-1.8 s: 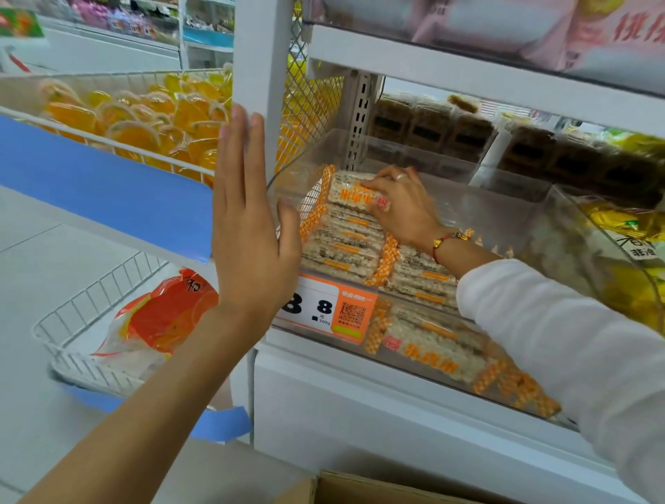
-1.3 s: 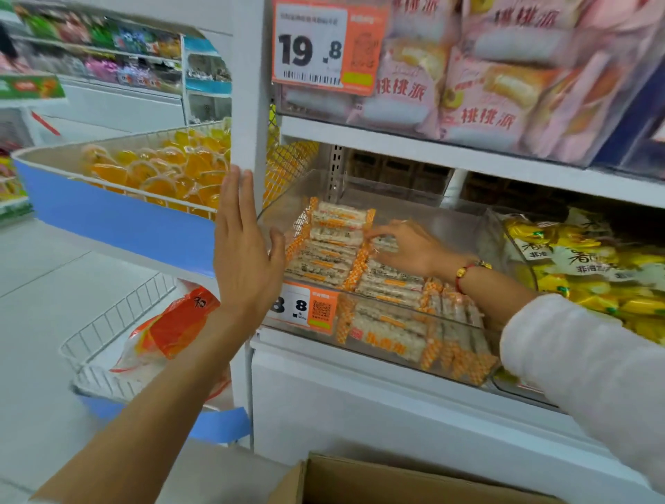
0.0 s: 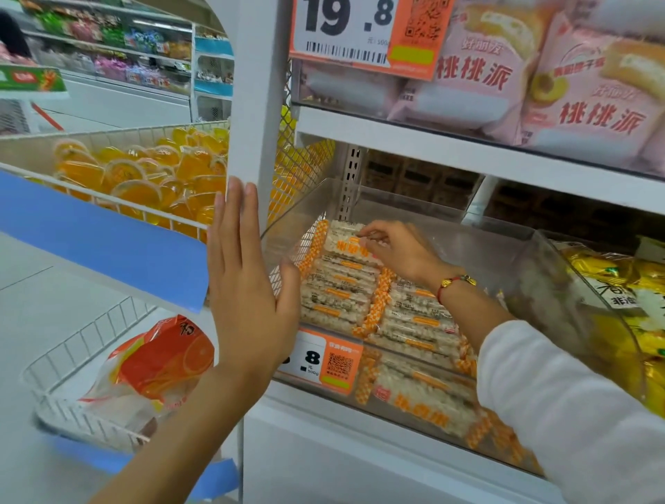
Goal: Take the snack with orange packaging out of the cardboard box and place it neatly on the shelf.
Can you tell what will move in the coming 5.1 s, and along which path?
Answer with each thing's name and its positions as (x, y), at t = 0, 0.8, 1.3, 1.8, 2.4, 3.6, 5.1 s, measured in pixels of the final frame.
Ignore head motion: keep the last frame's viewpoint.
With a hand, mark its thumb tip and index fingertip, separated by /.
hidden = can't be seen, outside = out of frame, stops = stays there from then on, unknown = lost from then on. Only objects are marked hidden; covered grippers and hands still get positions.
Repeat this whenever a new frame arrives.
orange-trimmed snack packet: (352, 245) (351, 231) (353, 233) (355, 239) (349, 240) (356, 244) (356, 244)
left hand: (282, 254)/(245, 185) (284, 255)/(244, 184) (284, 256)/(246, 186) (284, 254)/(244, 185) (284, 257)/(245, 187) (310, 271)/(312, 208) outside
right hand: (359, 238)/(356, 232) (359, 254)/(352, 224) (371, 231)/(361, 215) (358, 258)/(358, 229) (364, 239)/(361, 222) (396, 283)/(383, 271) outside

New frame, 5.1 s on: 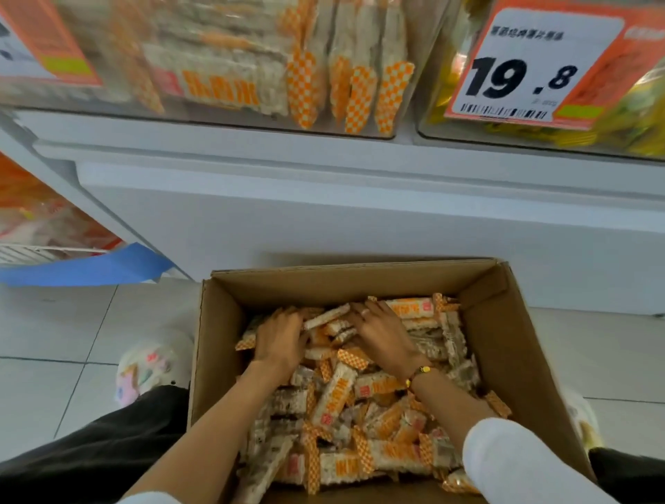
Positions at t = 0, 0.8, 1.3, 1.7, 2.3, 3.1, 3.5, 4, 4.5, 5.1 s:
bunch of orange-trimmed snack packets: hidden (357, 282) outside hidden outside outside outside outside stops
left hand: (309, 324)/(311, 307) (310, 226)/(317, 238) outside unknown
right hand: (362, 351)/(350, 326) (371, 304)/(366, 249) (206, 88)/outside unknown

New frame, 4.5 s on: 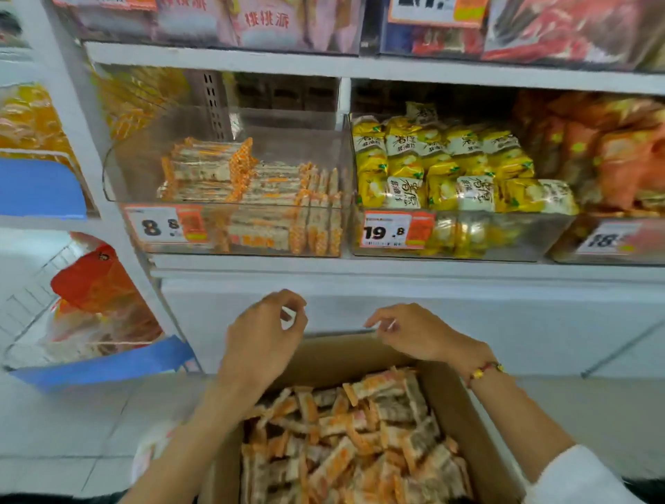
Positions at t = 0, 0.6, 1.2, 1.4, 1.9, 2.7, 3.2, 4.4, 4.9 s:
bunch of orange-trimmed snack packets: hidden hidden (333, 387) (321, 386) (319, 389) (321, 375) (320, 383) (211, 179) (198, 175)
left hand: (300, 300)/(305, 299) (333, 409)/(336, 417) (327, 399)/(319, 389) (318, 391)/(311, 388) (316, 391)/(313, 388) (325, 366)/(314, 369) (324, 374)/(327, 369) (176, 144)/(199, 146) (120, 183)/(87, 150)
right hand: (370, 327)/(360, 324) (370, 383)/(366, 369) (390, 431)/(380, 407) (393, 449)/(378, 427) (386, 432)/(379, 419) (367, 409)/(357, 405) (365, 434)/(359, 422) (220, 210)/(221, 163) (204, 188)/(195, 154)

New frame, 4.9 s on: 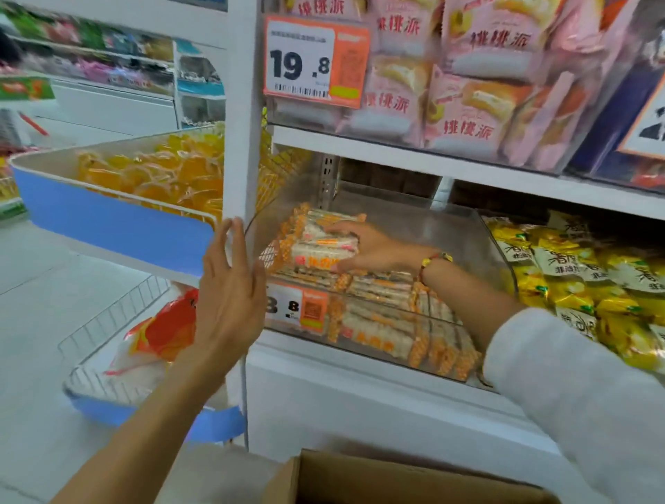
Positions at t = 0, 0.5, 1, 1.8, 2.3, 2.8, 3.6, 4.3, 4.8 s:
bunch of orange-trimmed snack packets: (320, 251) (306, 253) (306, 261) (306, 254) stops
bunch of orange-trimmed snack packets: hidden hidden hidden hidden hidden hidden outside outside (423, 378)
left hand: (258, 256)/(236, 218) (267, 255)/(238, 214) (271, 253)/(238, 214) (327, 304)/(327, 278) (408, 497)/(412, 486) outside outside (421, 478)/(432, 486) (433, 351)/(417, 329)
right hand: (325, 267)/(319, 229) (319, 259)/(309, 222) (327, 254)/(306, 239) (393, 341)/(376, 324) outside outside outside outside (440, 367)/(424, 338)

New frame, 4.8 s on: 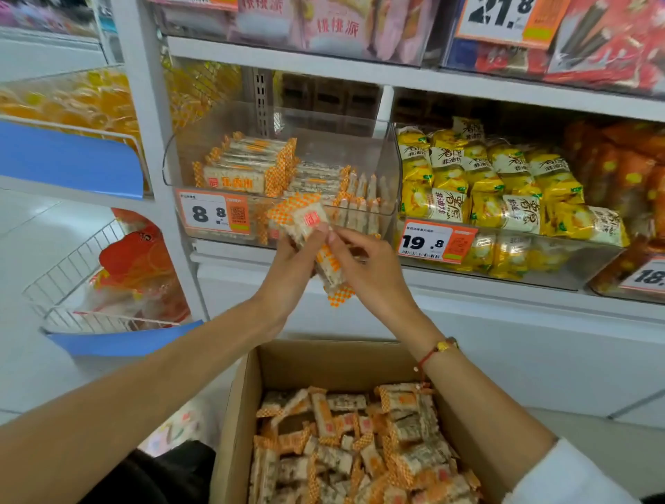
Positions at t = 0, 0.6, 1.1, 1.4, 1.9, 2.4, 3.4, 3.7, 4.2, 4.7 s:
bunch of orange-trimmed snack packets: (317, 244) (245, 164) (230, 179) (232, 177) stops
orange-trimmed snack packet: hidden hidden hidden hidden hidden hidden (232, 183) (243, 158) (231, 187) (235, 190)
orange-trimmed snack packet: hidden hidden hidden hidden hidden hidden (324, 251) (326, 163) (298, 162) (286, 161)
left hand: (323, 222)/(319, 215) (208, 144)/(179, 149) (213, 175)/(225, 169) (218, 177)/(224, 166) (305, 282)/(309, 285) (316, 473)/(301, 459) (238, 177)/(239, 157) (243, 160)/(252, 141) (219, 170)/(230, 174) (227, 178)/(232, 189)
right hand: (324, 230)/(319, 216) (247, 162)/(252, 144) (237, 184)/(224, 165) (252, 169)/(246, 165) (355, 348)/(346, 342) (413, 475)/(400, 426) (321, 252)/(318, 239) (333, 172)/(334, 147) (306, 163)/(309, 150) (294, 157)/(296, 147)

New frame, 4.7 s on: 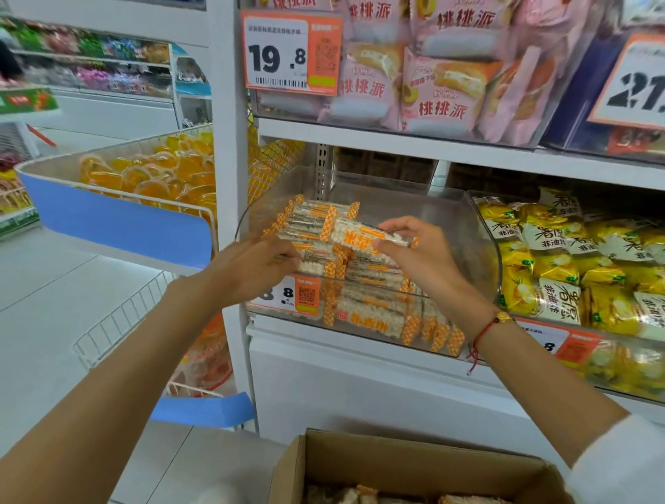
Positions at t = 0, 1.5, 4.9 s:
orange-trimmed snack packet: (364, 239) (307, 263) hidden
left hand: (299, 255)/(301, 264) (296, 249)/(284, 262) (370, 253)/(353, 239)
right hand: (373, 235)/(376, 225) (309, 253)/(303, 260) (410, 325)/(393, 280)

